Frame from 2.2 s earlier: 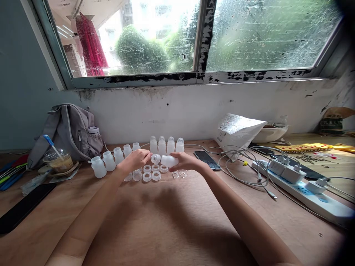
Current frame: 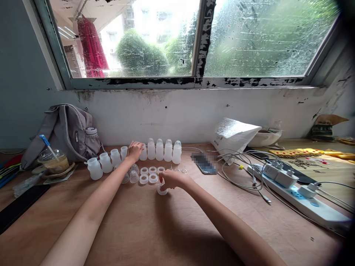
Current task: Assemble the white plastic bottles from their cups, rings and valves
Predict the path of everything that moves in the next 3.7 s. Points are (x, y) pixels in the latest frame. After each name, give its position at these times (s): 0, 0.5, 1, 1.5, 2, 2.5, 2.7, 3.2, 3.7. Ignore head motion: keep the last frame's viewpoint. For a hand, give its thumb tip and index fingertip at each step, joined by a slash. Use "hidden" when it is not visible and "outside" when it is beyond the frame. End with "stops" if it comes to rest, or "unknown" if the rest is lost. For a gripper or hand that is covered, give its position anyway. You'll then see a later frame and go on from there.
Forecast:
white screw ring: (162, 190) (164, 192) (168, 197) (173, 201) (165, 190) (162, 179) stops
clear silicone nipple valve: (162, 186) (168, 192) (173, 196) (178, 201) (188, 176) stops
left hand: (144, 147)/(145, 146) (166, 200)/(166, 187) (168, 202)/(169, 192) (173, 208)/(172, 197) (164, 195)/(165, 192) (162, 181)/(163, 179) (163, 178)/(163, 174) (157, 194)/(161, 189) (141, 187)/(144, 179)
right hand: (164, 190)/(161, 185) (171, 192)/(169, 190) (177, 199)/(171, 194) (184, 203)/(178, 198) (188, 176)/(187, 174) (188, 177)/(185, 172) (188, 176)/(186, 171) (163, 142)/(161, 139) (149, 142)/(150, 139)

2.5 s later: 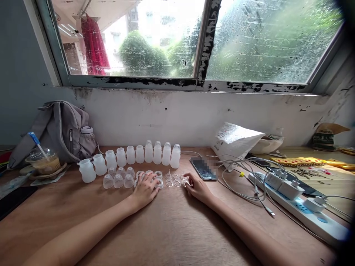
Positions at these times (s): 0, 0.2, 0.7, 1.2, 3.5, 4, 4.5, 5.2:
white plastic bottle: (149, 154) (149, 154) (149, 154) (147, 151) hidden hidden (156, 206) (148, 207)
white screw ring: hidden hidden hidden hidden hidden hidden (168, 196) (160, 195)
clear silicone nipple valve: hidden hidden hidden hidden hidden hidden (174, 194) (165, 195)
clear dome cap: (149, 144) (149, 144) (149, 144) (151, 145) (150, 211) (137, 202) (94, 189) (102, 176)
left hand: (159, 188)/(159, 185) (159, 184)/(160, 179) (152, 202)/(157, 197) (135, 194)/(139, 185) unknown
right hand: (187, 183)/(184, 178) (187, 183)/(184, 177) (162, 145)/(159, 142) (146, 144)/(148, 141) unknown

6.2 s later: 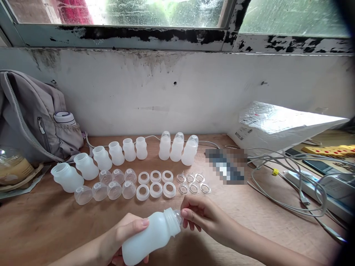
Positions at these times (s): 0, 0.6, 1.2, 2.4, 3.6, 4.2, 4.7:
white plastic bottle: (147, 237) (148, 237) (147, 233) (147, 216) (154, 147) stops
white screw ring: (172, 222) (172, 218) (174, 205) (181, 216) (180, 216) (170, 239) (165, 249)
clear silicone nipple valve: (180, 217) (180, 212) (182, 200) (184, 212) (184, 213) (177, 237) (174, 247)
left hand: (150, 215)/(155, 243) (146, 205)/(156, 256) (143, 208)/(157, 243) (152, 221)/(155, 195) (158, 141)/(156, 131) (171, 260)/(169, 225) (164, 261)/(170, 232)
right hand: (180, 212)/(185, 221) (183, 203)/(189, 212) (188, 197)/(188, 198) (181, 210)/(182, 212) (183, 219)/(180, 211) (180, 243)/(182, 242) (182, 251)/(175, 247)

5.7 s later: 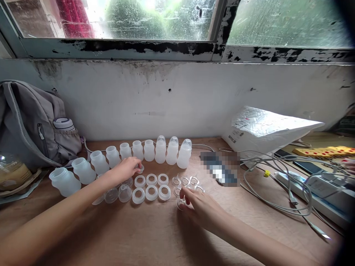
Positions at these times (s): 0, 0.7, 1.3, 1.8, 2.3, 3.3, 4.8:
white plastic bottle: (160, 152) (160, 152) (164, 154) (149, 209) (160, 217) (163, 240) (159, 256)
white screw ring: hidden hidden hidden hidden (170, 214) (174, 243) (169, 254)
clear dome cap: (161, 140) (161, 140) (165, 142) (169, 170) (176, 213) (182, 244) (180, 254)
left hand: (141, 169)/(140, 170) (156, 152)/(157, 147) (169, 146)/(168, 141) (156, 209)/(168, 200) (169, 232)/(166, 205) (170, 253)/(167, 225) outside/(163, 235)
right hand: (184, 203)/(182, 201) (185, 201)/(182, 197) (187, 195)/(185, 192) (184, 199)/(182, 200) (181, 234)/(170, 204) (171, 261)/(170, 237) outside/(173, 247)

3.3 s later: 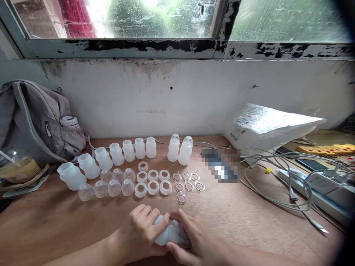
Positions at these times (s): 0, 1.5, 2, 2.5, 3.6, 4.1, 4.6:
white plastic bottle: (164, 231) (159, 243) (119, 226) (142, 246) (154, 256) (154, 260) (146, 261)
white screw ring: (174, 232) (170, 242) (135, 218) (155, 243) (169, 255) (170, 259) (166, 254)
clear silicone nipple valve: hidden hidden (146, 214) (169, 247) (181, 258) (183, 259) (179, 249)
clear dome cap: (182, 233) (179, 242) (213, 205) (189, 204) (172, 213) stops
left hand: (171, 241)/(168, 217) (166, 256)/(164, 225) (133, 232)/(133, 209) (151, 256)/(145, 236) (154, 264)/(156, 239) (146, 258)/(145, 254) outside
right hand: (172, 248)/(171, 227) (175, 257)/(173, 236) (200, 210)/(197, 190) (188, 212)/(181, 192) unknown

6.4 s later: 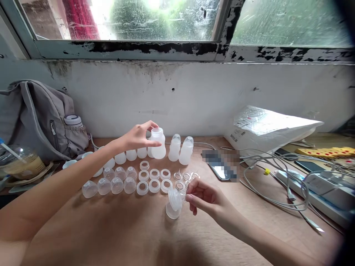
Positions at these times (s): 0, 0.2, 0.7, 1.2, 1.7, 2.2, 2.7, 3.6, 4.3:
white plastic bottle: (158, 143) (162, 141) (162, 147) stops
white screw ring: (175, 199) (175, 201) (175, 200) (180, 180) (180, 188) (168, 181) (155, 163) stops
clear silicone nipple valve: (183, 198) (182, 199) (182, 198) (187, 181) (187, 189) (193, 184) (194, 189) (194, 196) (193, 197)
clear dome cap: (172, 212) (172, 212) (172, 212) (172, 212) (172, 212) (172, 212) (172, 212) (172, 212) (92, 202)
left hand: (161, 144)/(159, 131) (166, 142)/(164, 131) (166, 149)/(164, 138) (180, 175)/(179, 164) (183, 196)/(183, 182) (175, 183)/(176, 175) (153, 165)/(155, 166) (175, 186)/(171, 184) (94, 202)/(98, 196)
right hand: (187, 195)/(190, 197) (187, 197)/(189, 199) (186, 195)/(188, 199) (191, 181)/(192, 183) (186, 187)/(187, 186) (189, 188)/(189, 184) (196, 191)/(192, 186) (195, 196)/(193, 193) (192, 194)/(189, 189)

